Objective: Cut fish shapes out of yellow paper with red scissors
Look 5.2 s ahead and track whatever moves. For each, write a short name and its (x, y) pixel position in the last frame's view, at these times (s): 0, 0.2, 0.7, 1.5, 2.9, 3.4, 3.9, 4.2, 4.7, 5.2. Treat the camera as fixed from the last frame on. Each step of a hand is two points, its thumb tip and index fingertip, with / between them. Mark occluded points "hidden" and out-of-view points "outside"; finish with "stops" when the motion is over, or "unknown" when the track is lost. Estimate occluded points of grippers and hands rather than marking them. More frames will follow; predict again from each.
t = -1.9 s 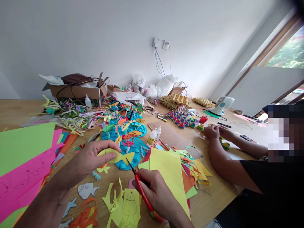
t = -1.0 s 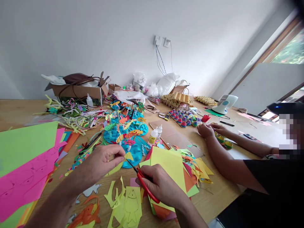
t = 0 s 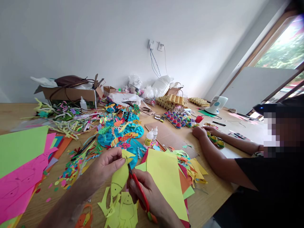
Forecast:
red scissors: (137, 185) (137, 185) (137, 186) (136, 187) (137, 190) (137, 192) (137, 194) (137, 197) (138, 199) (140, 201)
yellow paper fish cutout: (120, 174) (121, 175) (121, 174) (122, 174) (121, 175) (121, 178) (118, 181) (114, 184) (114, 190) (116, 195)
left hand: (128, 158)/(123, 165) (129, 158)/(125, 165) (128, 158)/(125, 166) (129, 159)/(125, 168) (128, 161)/(128, 170) (128, 163)/(127, 172) (125, 165)/(117, 174) (124, 168)/(114, 174) (125, 173)/(115, 179) (126, 179)/(116, 183)
right hand: (128, 177)/(129, 192) (130, 176)/(129, 191) (130, 175)/(132, 193) (127, 177)/(132, 193) (129, 183)/(135, 197) (129, 183)/(132, 197) (127, 185)/(135, 199) (125, 187)/(136, 202) (125, 190)/(137, 205) (129, 194)/(140, 208)

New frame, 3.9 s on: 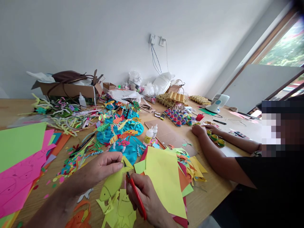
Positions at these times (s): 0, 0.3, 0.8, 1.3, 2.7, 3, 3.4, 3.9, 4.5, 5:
red scissors: (135, 192) (135, 195) (137, 198) (138, 200) (141, 185) (145, 184) (147, 184) (144, 184) (151, 175) (152, 162)
yellow paper fish cutout: (114, 182) (109, 186) (109, 192) (111, 198) outside outside outside outside outside hidden
yellow paper rectangle with fish drawing: (126, 206) (126, 206) (126, 206) (126, 206) (126, 206) (126, 206) (126, 206) (129, 194) (134, 176) (135, 157)
left hand: (123, 163)/(115, 172) (123, 166)/(112, 172) (123, 172)/(113, 177) (124, 177)/(114, 181) (74, 216)/(75, 225) (80, 213)/(87, 216) (122, 203)/(131, 193) unknown
right hand: (125, 183)/(133, 197) (123, 185)/(134, 200) (123, 189)/(136, 203) (127, 192)/(138, 206) (135, 179)/(140, 192) (139, 177)/(141, 190) (141, 176)/(143, 190) (138, 178)/(140, 190) (140, 179)/(141, 174) (139, 163)/(142, 162)

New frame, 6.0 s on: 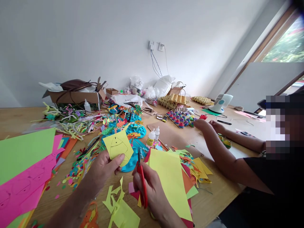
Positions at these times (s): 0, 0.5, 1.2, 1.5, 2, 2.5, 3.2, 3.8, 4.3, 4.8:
red scissors: (142, 177) (138, 187) (138, 186) (139, 186) (139, 187) (140, 188) stops
yellow paper rectangle with fish drawing: (118, 148) (116, 147) (118, 148) (119, 148) (121, 147) (123, 148) (124, 147) stops
left hand: (126, 154)/(125, 162) (125, 154)/(128, 159) (128, 154)/(131, 160) (129, 155)/(132, 161) (129, 155)/(132, 162) (130, 156)/(132, 162) (132, 159)/(133, 166) (132, 159)/(133, 165) (131, 159)/(133, 166) (130, 161)/(130, 168)
right hand: (135, 171)/(138, 180) (130, 178)/(134, 193) (130, 176)/(134, 191) (132, 176)/(134, 190) (132, 176)/(135, 194) (132, 179)/(138, 196) (131, 179)/(135, 196) (132, 178)/(135, 196) (133, 179)/(137, 196) (130, 183)/(138, 198)

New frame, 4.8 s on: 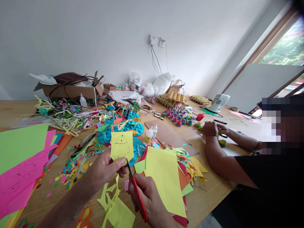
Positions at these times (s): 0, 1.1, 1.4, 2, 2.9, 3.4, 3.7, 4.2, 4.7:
yellow paper rectangle with fish drawing: (122, 146) (122, 151) (122, 153) (123, 154) (120, 152) (119, 151) (118, 151) (122, 154) (122, 156)
left hand: (127, 159)/(127, 167) (123, 161)/(123, 163) (124, 162)/(125, 165) (123, 163)/(124, 165) (127, 155)/(126, 156) (128, 153)/(125, 148) (128, 152)/(122, 140) (132, 154)/(130, 151) (133, 156)/(132, 158)
right hand: (126, 182)/(134, 197) (123, 185)/(132, 198) (124, 185)/(134, 199) (126, 186)/(135, 198) (128, 181)/(131, 197) (129, 179)/(125, 195) (129, 177)/(125, 196) (130, 174)/(126, 192) (131, 173)/(127, 192)

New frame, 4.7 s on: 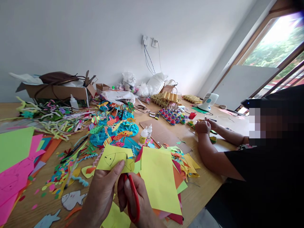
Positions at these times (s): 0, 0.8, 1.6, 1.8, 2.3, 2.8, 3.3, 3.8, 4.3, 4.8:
left hand: (126, 159)/(126, 160) (125, 157)/(122, 152) (126, 159)/(122, 149) (126, 159)/(123, 150) (127, 158)/(125, 153) (127, 157)/(122, 144) (128, 158)/(124, 147) (127, 159)/(127, 157) (126, 158)/(130, 155) (127, 159)/(130, 150)
right hand: (125, 176)/(121, 196) (125, 177)/(121, 196) (125, 177)/(120, 194) (124, 176)/(122, 194) (126, 176)/(123, 194) (123, 177)/(123, 196) (125, 176)/(124, 193) (124, 178)/(128, 197) (124, 180)/(130, 198) (126, 181)/(127, 199)

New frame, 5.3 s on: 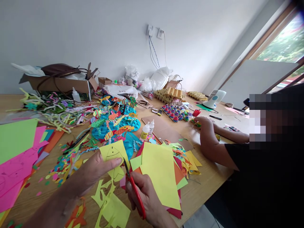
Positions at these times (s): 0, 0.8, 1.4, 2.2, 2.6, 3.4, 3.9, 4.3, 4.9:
yellow paper rectangle with fish drawing: (114, 158) (115, 161) (116, 163) (117, 164) (116, 165) (118, 168) stops
left hand: (127, 156)/(129, 148) (126, 160)/(128, 153) (125, 164)/(130, 155) (124, 163)/(126, 167) (125, 163)/(130, 161) (126, 164)/(130, 163) (126, 162)/(126, 169) (125, 164)/(127, 168) (126, 161)/(126, 167)

